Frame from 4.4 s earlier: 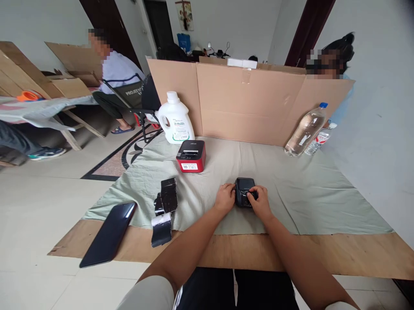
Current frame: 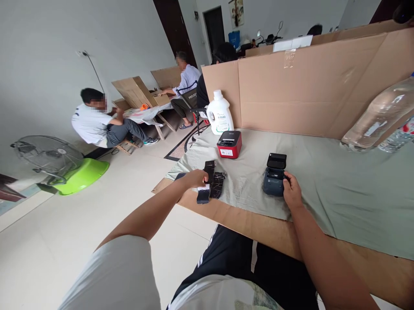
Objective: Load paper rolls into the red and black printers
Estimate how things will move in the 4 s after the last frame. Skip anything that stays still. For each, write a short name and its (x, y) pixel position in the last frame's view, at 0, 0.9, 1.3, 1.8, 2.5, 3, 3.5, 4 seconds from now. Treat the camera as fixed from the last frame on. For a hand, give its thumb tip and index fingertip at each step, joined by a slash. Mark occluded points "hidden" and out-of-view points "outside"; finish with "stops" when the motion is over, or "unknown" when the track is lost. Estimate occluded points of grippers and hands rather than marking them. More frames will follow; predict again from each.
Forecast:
white paper roll with dark tail: (204, 189) (277, 173) (279, 173) (280, 172) (277, 171) hidden hidden hidden
left hand: (203, 185)/(206, 182) (273, 176)/(275, 170) (275, 176)/(275, 174) (275, 175)/(275, 172) (270, 161)/(275, 160) (269, 166)/(273, 165) (270, 177)/(274, 173) (270, 177)/(275, 174)
right hand: (285, 179)/(283, 173) (275, 182)/(287, 169) (279, 180)/(277, 179) (280, 179)/(277, 178) (280, 182)/(277, 178) (279, 180)/(277, 180) (278, 180)/(281, 174) (273, 181)/(279, 176)

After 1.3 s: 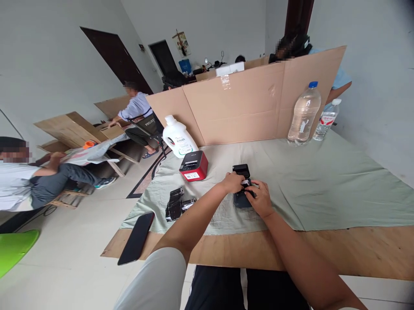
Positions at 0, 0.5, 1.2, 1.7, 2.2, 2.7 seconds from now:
left hand: (243, 187)/(243, 185) (243, 187)/(243, 183) (235, 174)/(239, 172) (232, 181)/(238, 178) (237, 191)/(241, 185) (237, 191)/(242, 186)

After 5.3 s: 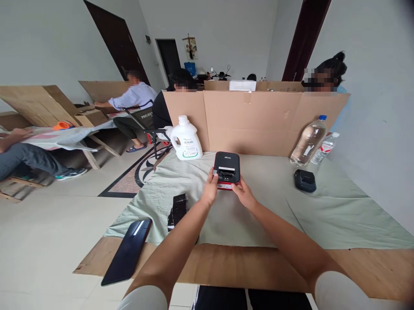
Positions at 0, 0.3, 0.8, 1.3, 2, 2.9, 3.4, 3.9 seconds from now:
red printer with black lid: (226, 171) (253, 192) (256, 199) stops
black marbled paper roll: hidden hidden hidden hidden (255, 195) (251, 194) (248, 193) (198, 230)
left hand: (216, 173)/(213, 167) (242, 194)/(240, 186) (245, 201)/(241, 193) (243, 200)/(247, 186) (244, 200)/(241, 180) (261, 194)/(256, 191) (249, 191)/(249, 186) (214, 199)/(214, 196)
right hand: (230, 185)/(234, 174) (257, 211)/(263, 195) (265, 213)/(272, 197) (262, 208)/(260, 205) (262, 208)/(262, 201) (272, 205)/(270, 196) stops

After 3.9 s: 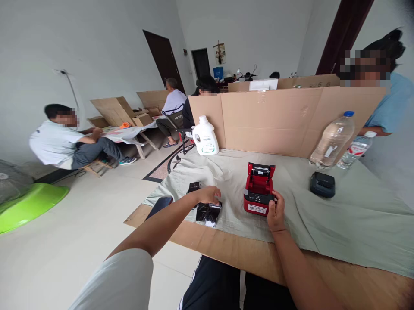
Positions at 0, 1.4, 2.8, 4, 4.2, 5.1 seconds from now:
black marbled paper roll: (194, 186) (260, 194) (257, 191) hidden hidden hidden
left hand: (221, 189)/(221, 186) (262, 193)/(265, 188) (259, 191)/(261, 189) (248, 194)/(252, 184) (248, 194)/(251, 184) (234, 188)/(245, 184)
right hand: (272, 201)/(272, 192) (263, 201)/(274, 189) (258, 204)/(258, 198) (255, 204)/(267, 189) (254, 204)/(268, 189) (241, 193)/(262, 183)

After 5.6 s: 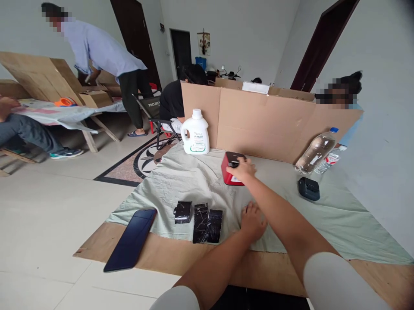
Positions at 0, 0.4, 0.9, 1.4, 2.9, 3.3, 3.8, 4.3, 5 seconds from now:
small black printer: (309, 189) (309, 189) (307, 185) (265, 204) (262, 209) stops
red printer with black lid: (234, 169) (213, 167) stops
left hand: (263, 216)/(262, 206) (272, 227)/(270, 219) (271, 234)/(272, 219) (258, 208)/(259, 201) (254, 206)/(255, 191) (254, 206)/(254, 195) (254, 198)/(255, 189) (268, 203)/(268, 203) (266, 206)/(269, 203)
right hand: (228, 168)/(238, 160) (202, 171)/(217, 159) (302, 188)/(315, 182) (265, 209)/(273, 197) (266, 211)/(266, 209) (263, 211)/(272, 197) (262, 212)/(272, 198) (281, 206)/(273, 202) (280, 206)/(272, 202)

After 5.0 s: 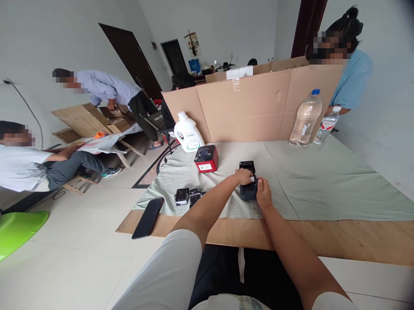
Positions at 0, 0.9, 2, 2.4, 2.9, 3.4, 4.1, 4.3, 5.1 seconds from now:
white paper roll with dark tail: (250, 180) (176, 216) (179, 206) (181, 201) stops
black marbled paper roll: (206, 200) (206, 200) (206, 200) (212, 196) (222, 191) (205, 207) (202, 202) stops
black marbled paper roll: (195, 195) (195, 195) (250, 184) (251, 180) (248, 181) (248, 181) (248, 192) hidden hidden
left hand: (250, 183)/(253, 179) (182, 211)/(186, 207) (247, 181)/(253, 176) (249, 182)/(251, 178) (240, 171)/(242, 170) (209, 199)/(211, 197) (235, 170)/(240, 168) (240, 177)/(241, 172) (247, 183)/(251, 175)
right hand: (260, 180)/(257, 179) (258, 180)/(256, 179) (249, 183)/(256, 172) (253, 185)/(250, 182) (251, 185)/(251, 183) (248, 187)/(249, 183) (254, 182)/(257, 175) (257, 180)/(257, 175) (252, 183)/(255, 175)

